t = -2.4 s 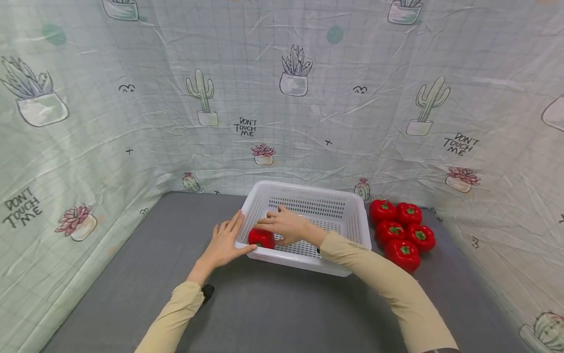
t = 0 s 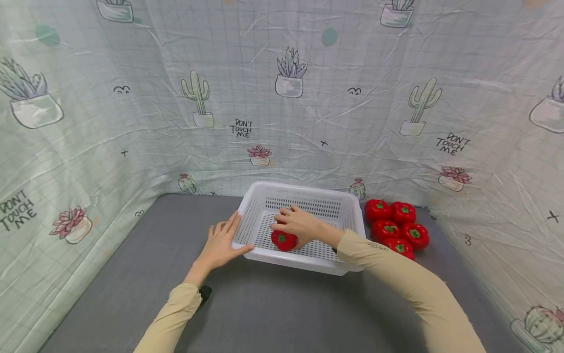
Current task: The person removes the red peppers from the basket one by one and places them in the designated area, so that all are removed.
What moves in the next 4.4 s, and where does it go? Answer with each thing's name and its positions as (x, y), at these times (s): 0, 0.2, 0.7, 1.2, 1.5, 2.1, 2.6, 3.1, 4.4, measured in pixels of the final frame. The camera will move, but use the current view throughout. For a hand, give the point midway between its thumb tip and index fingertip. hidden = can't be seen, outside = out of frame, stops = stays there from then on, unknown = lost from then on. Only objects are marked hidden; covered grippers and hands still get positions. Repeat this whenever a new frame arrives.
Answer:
red bell pepper: (285, 238) (289, 237) (302, 236) (317, 236) (330, 230) (353, 231) (376, 233) (405, 236) (430, 244)
right hand: (279, 241) (285, 239) (299, 237) (314, 240) (325, 234) (347, 235) (372, 236) (401, 239) (428, 243)

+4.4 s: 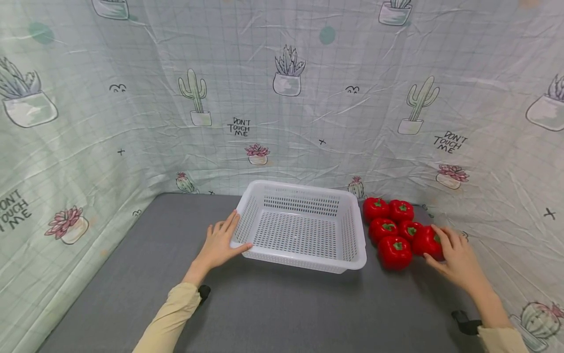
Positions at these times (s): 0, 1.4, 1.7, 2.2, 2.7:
red bell pepper: (427, 242) (423, 253) stops
right hand: (426, 241) (419, 254) stops

